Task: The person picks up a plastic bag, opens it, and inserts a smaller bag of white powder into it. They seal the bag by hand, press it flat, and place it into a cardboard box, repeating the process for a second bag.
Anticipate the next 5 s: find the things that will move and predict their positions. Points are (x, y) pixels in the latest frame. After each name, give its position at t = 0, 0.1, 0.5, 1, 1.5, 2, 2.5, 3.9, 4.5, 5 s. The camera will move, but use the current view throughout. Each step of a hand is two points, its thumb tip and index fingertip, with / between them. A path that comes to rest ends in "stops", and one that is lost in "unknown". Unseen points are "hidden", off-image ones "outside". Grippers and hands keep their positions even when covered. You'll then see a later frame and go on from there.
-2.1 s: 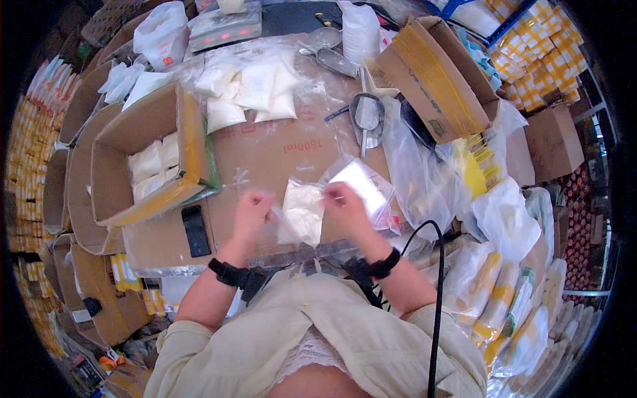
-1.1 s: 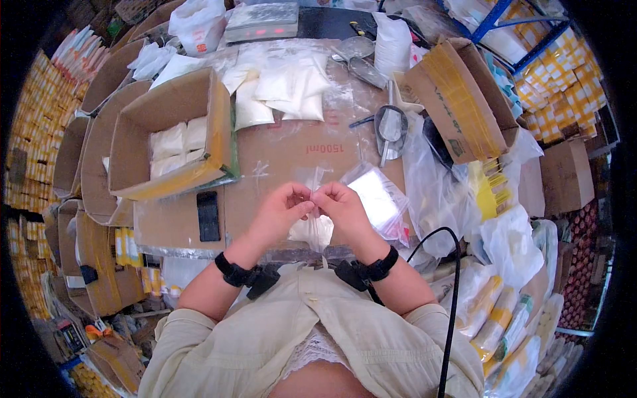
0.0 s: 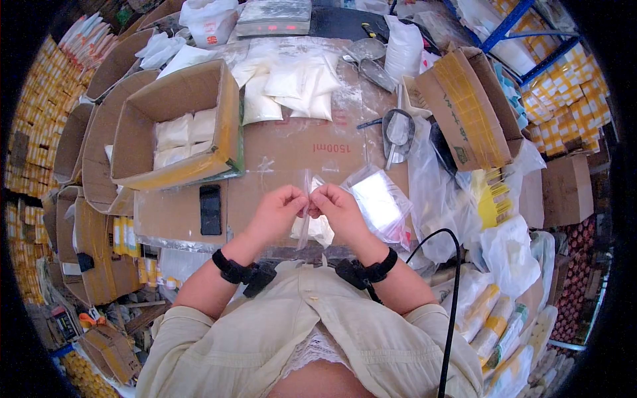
small bag of white powder: (316, 217) (316, 217) (316, 217) (316, 217) (316, 217) (312, 206) (344, 214) (301, 221) (307, 213) (305, 208)
clear zip bag: (305, 209) (304, 209) (302, 208) (300, 202) (287, 188) (262, 191) (283, 197) (296, 180) (308, 175) (308, 172)
left hand: (305, 200)/(306, 202) (304, 198)/(307, 203) (305, 198)/(306, 202) (305, 202)/(303, 209) (268, 199)/(268, 199) (245, 200)/(247, 196) (275, 186)/(276, 183) (304, 204)/(308, 198) (301, 205)/(295, 194) (309, 197)/(303, 184)
right hand: (314, 194)/(312, 200) (315, 194)/(311, 199) (305, 200)/(312, 202) (307, 204)/(309, 203) (318, 184)/(326, 182) (319, 199)/(330, 202) (367, 205)/(364, 194) (305, 208)/(307, 206) (324, 197)/(330, 197) (315, 193)/(318, 193)

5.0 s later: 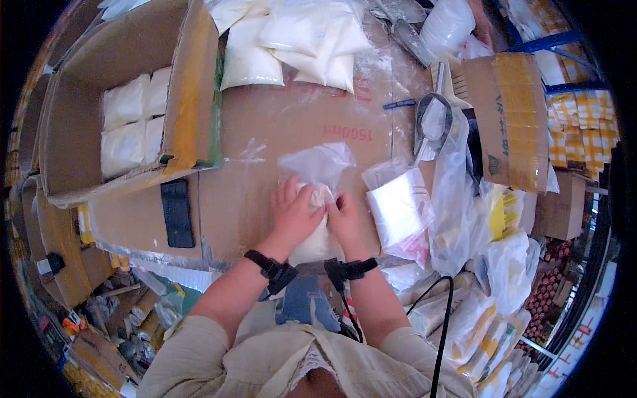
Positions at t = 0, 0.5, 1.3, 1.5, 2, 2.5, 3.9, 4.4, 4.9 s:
small bag of white powder: (313, 225) (310, 223) (292, 271) (290, 264) (281, 205) (287, 203) (281, 252) (314, 252) (315, 247)
clear zip bag: (317, 169) (321, 181) (294, 225) (291, 219) (297, 143) (315, 159) (282, 256) (311, 249) (313, 246)
left hand: (318, 207)/(311, 190) (295, 222)/(284, 198) (279, 264)/(271, 251) (281, 248)/(272, 237) (264, 189)/(258, 178) (280, 185)/(269, 168) (239, 248)/(237, 234) (256, 249)/(264, 226) (292, 258)/(298, 247)
right hand: (325, 199)/(328, 199) (337, 210)/(340, 208) (311, 258)/(307, 258) (307, 245)/(302, 246) (315, 195)/(319, 193) (311, 211)/(314, 211) (318, 255)/(309, 264) (354, 258)/(349, 261) (340, 259)/(339, 247)

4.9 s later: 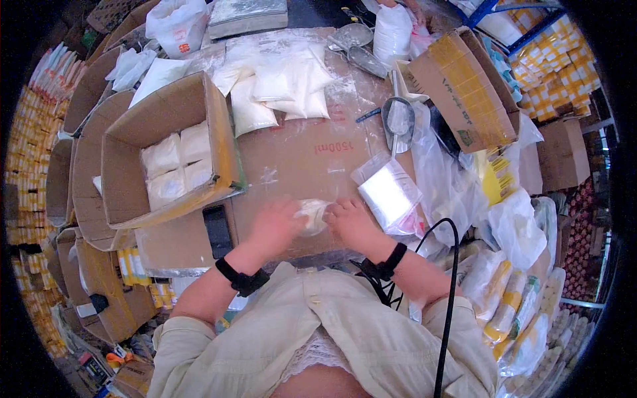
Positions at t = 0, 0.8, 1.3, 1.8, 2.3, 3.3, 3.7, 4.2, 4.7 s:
small bag of white powder: (313, 216) (310, 218) (308, 218) (311, 215) (309, 218) (305, 208) (306, 213) (299, 217) (295, 220)
clear zip bag: (313, 218) (310, 220) (308, 220) (310, 217) (311, 225) (307, 203) (307, 209) (299, 215) (294, 218)
left hand: (300, 227)/(302, 219) (291, 231)/(295, 199) (285, 241)/(288, 234) (282, 236)/(282, 233) (287, 234)/(292, 206) (278, 195)/(282, 195) (281, 201)/(287, 199) (284, 216)/(287, 213) (282, 213)/(282, 214)
right hand: (334, 227)/(331, 217) (338, 224)/(336, 204) (335, 236)/(334, 229) (344, 229)/(343, 224) (335, 228)/(336, 203) (339, 191)/(334, 193) (337, 193)/(332, 195) (300, 206)/(300, 192) (286, 211)/(289, 209)

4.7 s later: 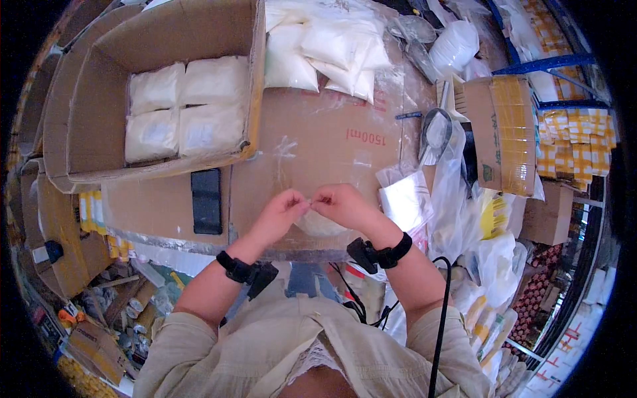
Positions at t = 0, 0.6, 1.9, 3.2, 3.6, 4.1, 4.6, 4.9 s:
small bag of white powder: (321, 219) (325, 215) (321, 209) (132, 142) (135, 85) (154, 93) stops
clear zip bag: (321, 216) (325, 213) (325, 206) (128, 137) (135, 85) (152, 92) stops
small bag of white powder: (329, 43) (329, 43) (329, 43) (329, 43) (329, 43) (329, 43) (329, 39) (346, 136)
left hand: (306, 205)/(305, 206) (304, 200)/(303, 200) (267, 199)/(266, 196) (88, 159)/(113, 134) (118, 90)/(132, 89) (155, 30)/(159, 34) (266, 199)/(274, 200) (287, 163)/(305, 165)
right hand: (315, 206)/(317, 203) (355, 204)/(357, 204) (371, 194)/(365, 193) (356, 206)/(339, 174) (390, 180)/(384, 161) (401, 183)/(397, 182) (334, 51)/(334, 57) (335, 166)/(331, 160)

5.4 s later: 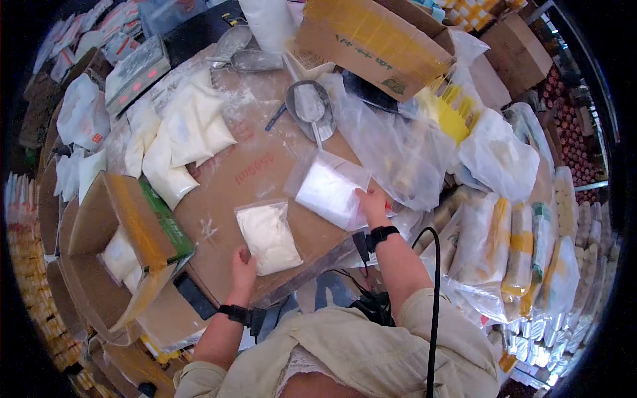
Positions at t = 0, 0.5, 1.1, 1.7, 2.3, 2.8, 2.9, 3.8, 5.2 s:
small bag of white powder: (268, 237) (262, 250) (262, 250) (262, 250) (253, 249) (254, 243) (256, 241) (286, 243) (277, 243)
clear zip bag: (326, 187) (261, 246) (243, 277) (232, 284) (221, 305) (214, 274) (215, 270) (278, 215) (263, 208)
left hand: (252, 255)/(249, 247) (268, 250)/(266, 244) (237, 274)/(245, 278) (235, 290)/(240, 294) (208, 306)/(206, 301) (203, 278)/(199, 278) (205, 275)/(201, 275) (268, 233)/(266, 233) (275, 242)/(256, 234)
right hand: (360, 189)/(365, 193) (278, 262)/(273, 251) (249, 278)/(245, 267) (230, 289)/(238, 285) (264, 229)/(269, 216) (256, 234)/(257, 229) (261, 230)/(260, 222) (287, 242)/(279, 229) (285, 211)/(284, 213)

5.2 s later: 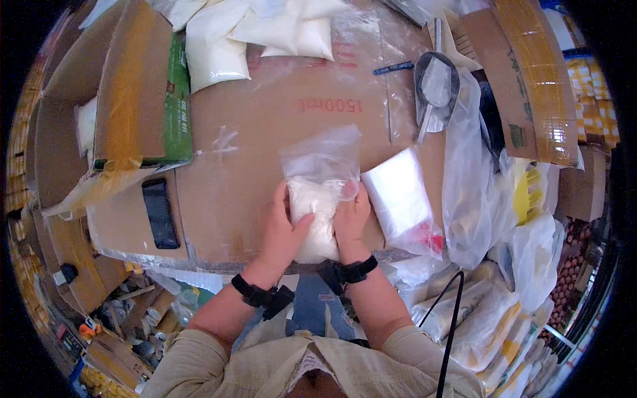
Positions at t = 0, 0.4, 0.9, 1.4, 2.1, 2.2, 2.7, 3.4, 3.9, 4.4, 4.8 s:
small bag of white powder: (316, 219) (309, 223) (301, 200) (299, 200) (294, 212) (294, 212) (308, 220) (304, 228) (292, 203) (290, 230) (255, 296)
clear zip bag: (321, 161) (319, 168) (328, 152) (331, 151) (331, 154) (329, 154) (317, 157) (301, 158) (322, 141) (300, 156) (260, 309)
left hand: (311, 214)/(291, 188) (306, 212)/(299, 195) (284, 172)/(277, 154) (280, 167)/(283, 162) (293, 173)/(293, 166) (293, 173)/(292, 166) (276, 183)/(279, 187) (285, 221)/(287, 221) (269, 186)/(266, 172) (264, 201)/(268, 205) (248, 310)/(252, 294)
right hand: (348, 183)/(341, 183) (343, 188)/(332, 187) (329, 196)/(328, 195) (337, 193)/(362, 173) (294, 184)/(287, 173) (292, 188)/(285, 178) (333, 205)/(339, 200) (330, 208)/(330, 205) (318, 204)/(319, 195) (308, 208)/(297, 204) (282, 301)/(280, 311)

